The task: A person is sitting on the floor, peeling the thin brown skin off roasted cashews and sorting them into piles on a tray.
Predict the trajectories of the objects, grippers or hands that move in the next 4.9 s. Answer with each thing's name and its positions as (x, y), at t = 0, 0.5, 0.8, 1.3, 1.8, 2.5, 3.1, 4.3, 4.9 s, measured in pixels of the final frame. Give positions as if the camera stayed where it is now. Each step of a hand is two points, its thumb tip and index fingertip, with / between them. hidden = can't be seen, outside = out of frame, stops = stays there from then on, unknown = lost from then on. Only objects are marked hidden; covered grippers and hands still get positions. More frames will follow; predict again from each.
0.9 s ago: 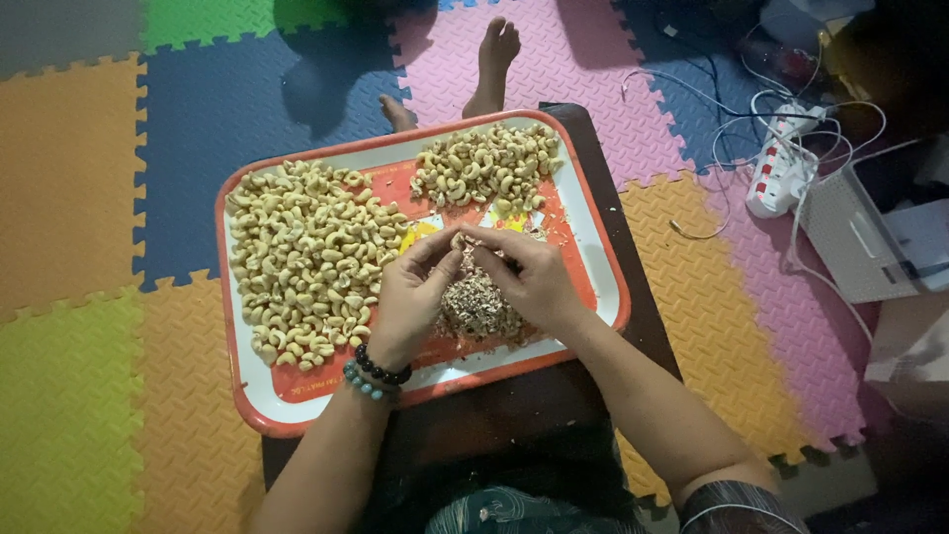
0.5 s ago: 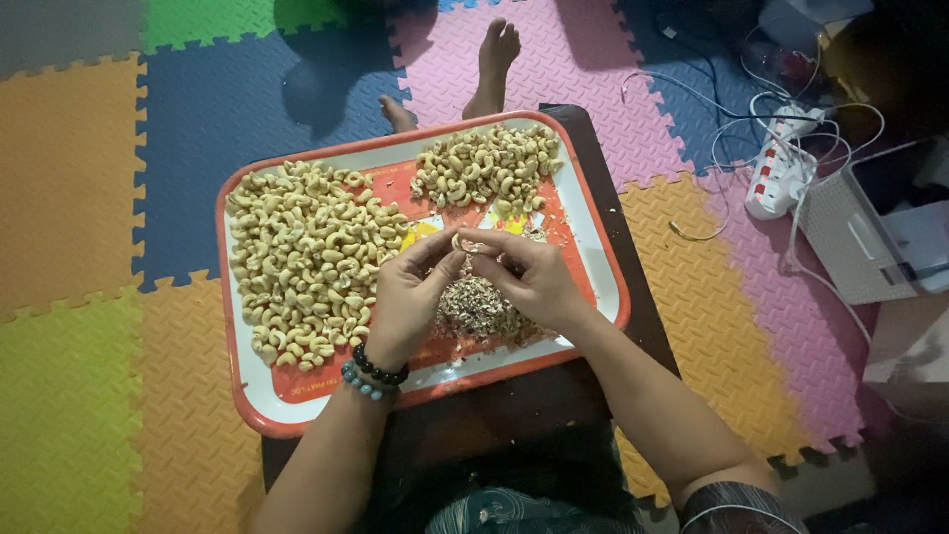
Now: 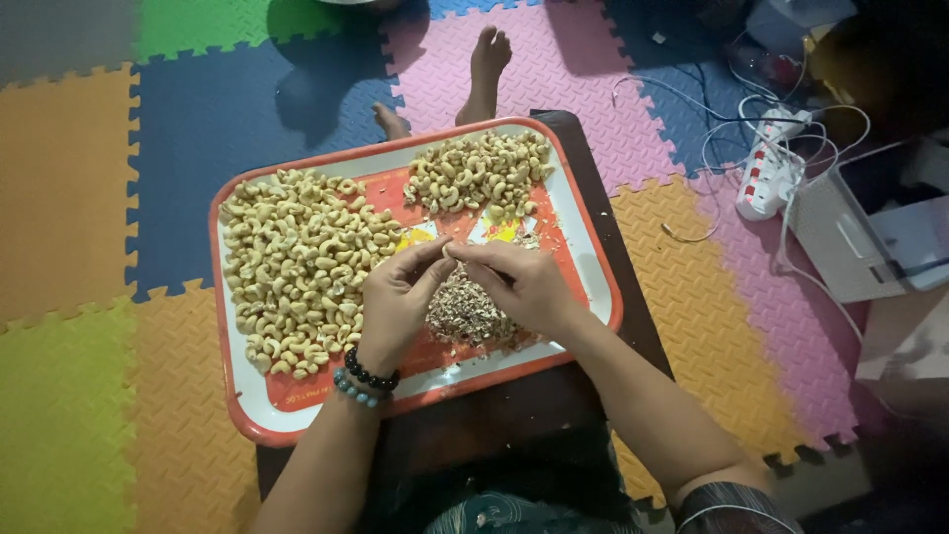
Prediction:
small dark-handled peeling knife: (498, 274) (496, 275) (495, 275) (492, 265) (568, 296) (503, 266) (497, 269) (509, 265) (506, 260)
right hand: (468, 265)/(451, 248) (467, 269)/(452, 249) (466, 263)/(454, 252) (466, 260)/(455, 231) (471, 256)/(454, 239) (473, 255)/(458, 240) (471, 263)/(456, 238) (479, 251)/(462, 235) (480, 254)/(465, 230)

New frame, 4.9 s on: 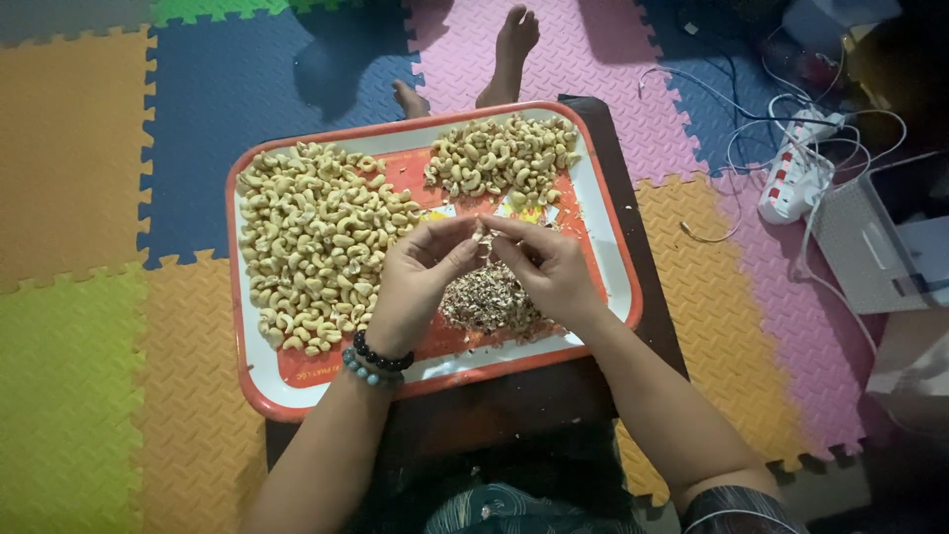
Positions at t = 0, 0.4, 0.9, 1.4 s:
small dark-handled peeling knife: (526, 249) (522, 255) (597, 281) (521, 253)

